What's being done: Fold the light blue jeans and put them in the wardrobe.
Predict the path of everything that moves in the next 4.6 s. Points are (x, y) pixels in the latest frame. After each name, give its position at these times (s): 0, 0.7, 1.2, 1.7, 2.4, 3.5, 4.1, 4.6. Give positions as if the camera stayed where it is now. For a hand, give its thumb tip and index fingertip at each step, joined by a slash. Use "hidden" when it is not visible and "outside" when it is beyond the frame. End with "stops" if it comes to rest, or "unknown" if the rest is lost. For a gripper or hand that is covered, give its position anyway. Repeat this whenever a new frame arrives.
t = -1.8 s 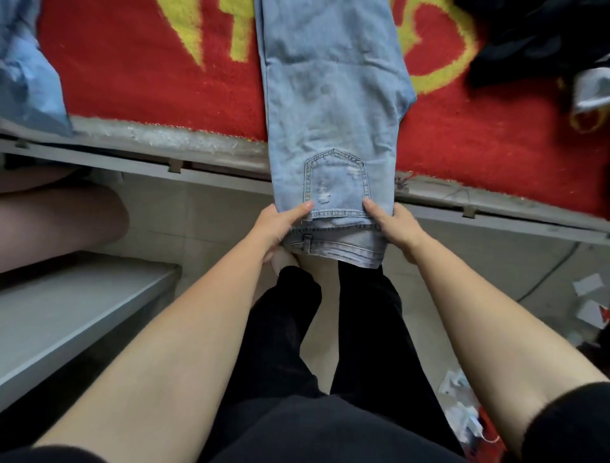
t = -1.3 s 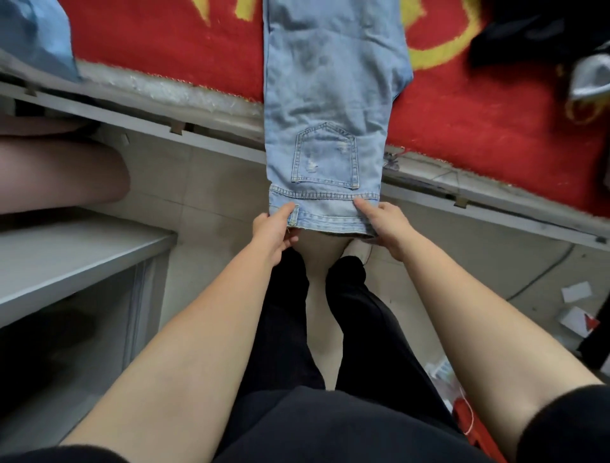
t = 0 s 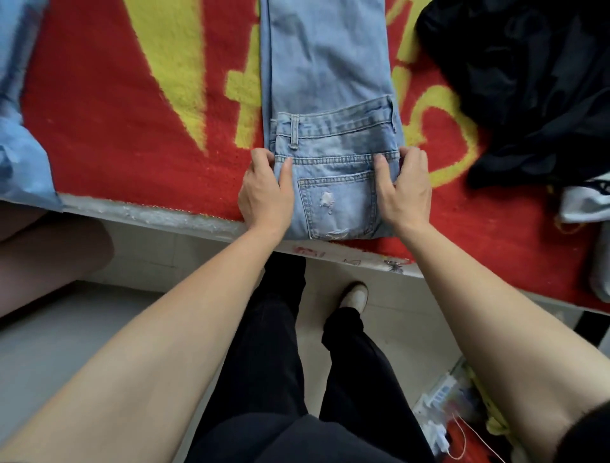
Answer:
light blue jeans: (332, 129) (334, 129) (346, 139) (352, 181) (329, 112) (339, 161) (333, 40) (334, 43)
left hand: (284, 157)/(266, 161) (295, 230)/(307, 174) (298, 256)/(313, 213) (312, 252)/(307, 240) (326, 188)/(307, 140) (298, 239)/(307, 194) (250, 10)/outside (309, 95)/(309, 62)
right hand: (381, 156)/(394, 155) (360, 238)/(362, 176) (390, 254)/(379, 230) (411, 244)/(415, 239) (362, 188)/(361, 137) (363, 246)/(365, 208) (406, 17)/outside (354, 99)/(354, 64)

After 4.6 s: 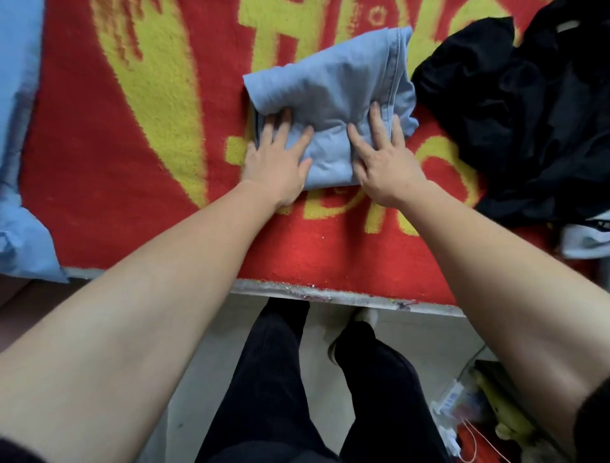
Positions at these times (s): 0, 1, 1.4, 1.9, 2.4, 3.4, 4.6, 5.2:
light blue jeans: (332, 107) (355, 131) (386, 160) (460, 280) outside hidden hidden hidden
left hand: (310, 158)/(307, 123) (327, 198)/(331, 147) (334, 170)/(303, 140) (428, 293)/(413, 244) unknown
right hand: (354, 159)/(352, 123) (397, 181)/(380, 180) (405, 196)/(404, 171) (532, 268)/(496, 239) unknown

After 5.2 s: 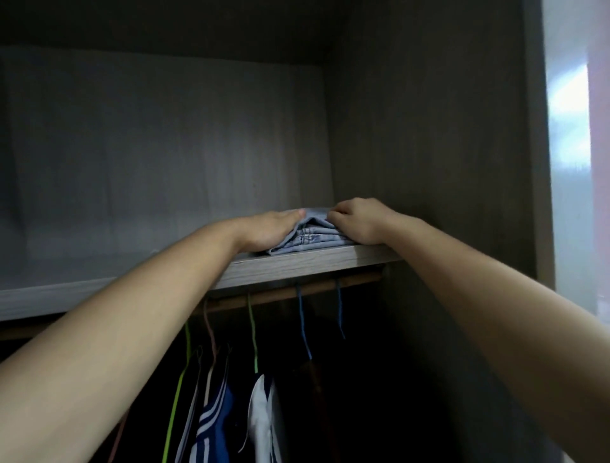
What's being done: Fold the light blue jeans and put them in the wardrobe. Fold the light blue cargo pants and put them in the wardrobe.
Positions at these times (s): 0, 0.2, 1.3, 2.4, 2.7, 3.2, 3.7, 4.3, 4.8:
light blue jeans: (313, 234) (298, 230) (296, 226) hidden hidden hidden hidden hidden hidden
left hand: (306, 207)/(304, 211) (288, 198)/(288, 215) (253, 226)/(244, 234) unknown
right hand: (326, 212)/(329, 219) (311, 223)/(313, 209) (312, 222)/(320, 218) unknown

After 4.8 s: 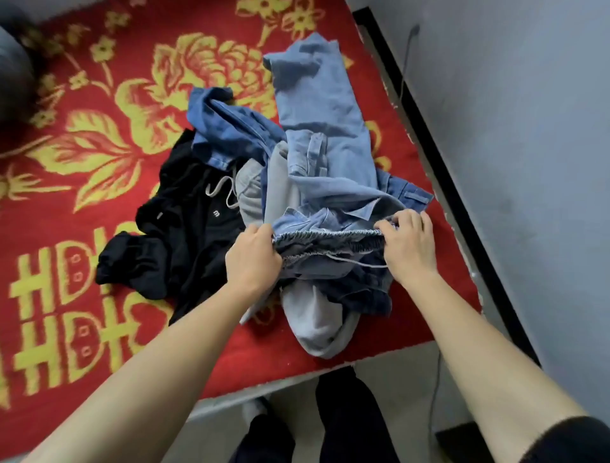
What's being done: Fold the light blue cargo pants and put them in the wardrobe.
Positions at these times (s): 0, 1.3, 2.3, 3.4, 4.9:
light blue cargo pants: (332, 177) outside outside outside outside

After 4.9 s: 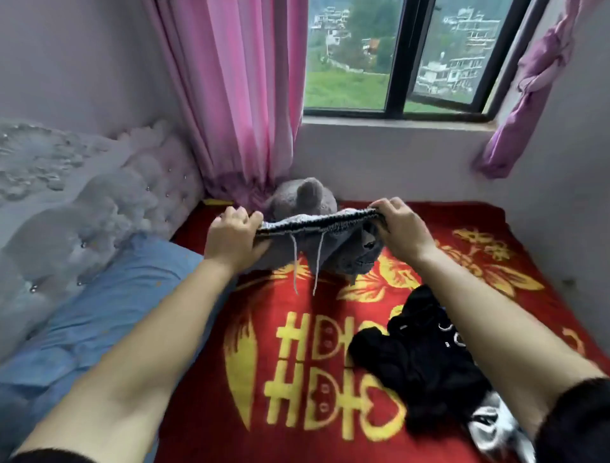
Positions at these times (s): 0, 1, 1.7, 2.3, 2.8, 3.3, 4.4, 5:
light blue cargo pants: (319, 243) (309, 418) (307, 416) (307, 411) (308, 410) (270, 408) (272, 414) (276, 392)
left hand: (264, 244)/(253, 229) outside outside/(310, 462) outside outside outside outside (261, 403)/(253, 385)
right hand: (373, 221)/(373, 211) outside outside/(374, 444) (374, 409)/(383, 404) (367, 400)/(366, 395) (271, 373)/(273, 379) (305, 430)/(305, 448) (304, 401)/(308, 385)

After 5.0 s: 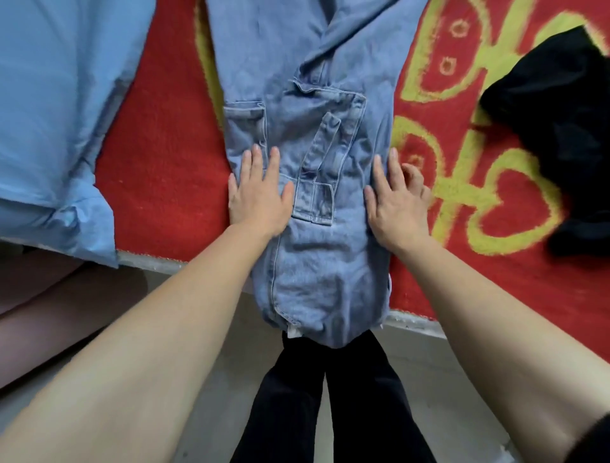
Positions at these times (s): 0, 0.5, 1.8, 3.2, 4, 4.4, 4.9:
light blue cargo pants: (315, 162) (321, 129) (307, 94) (345, 42) (333, 67) (335, 64) (330, 71)
left hand: (288, 182)/(271, 147) (282, 120)/(271, 130) outside outside outside (293, 2)/(274, 27) (296, 13)/(290, 6)
right hand: (368, 188)/(380, 159) (402, 67)/(394, 74) outside outside (365, 5)/outside (360, 12)/outside (358, 15)/outside

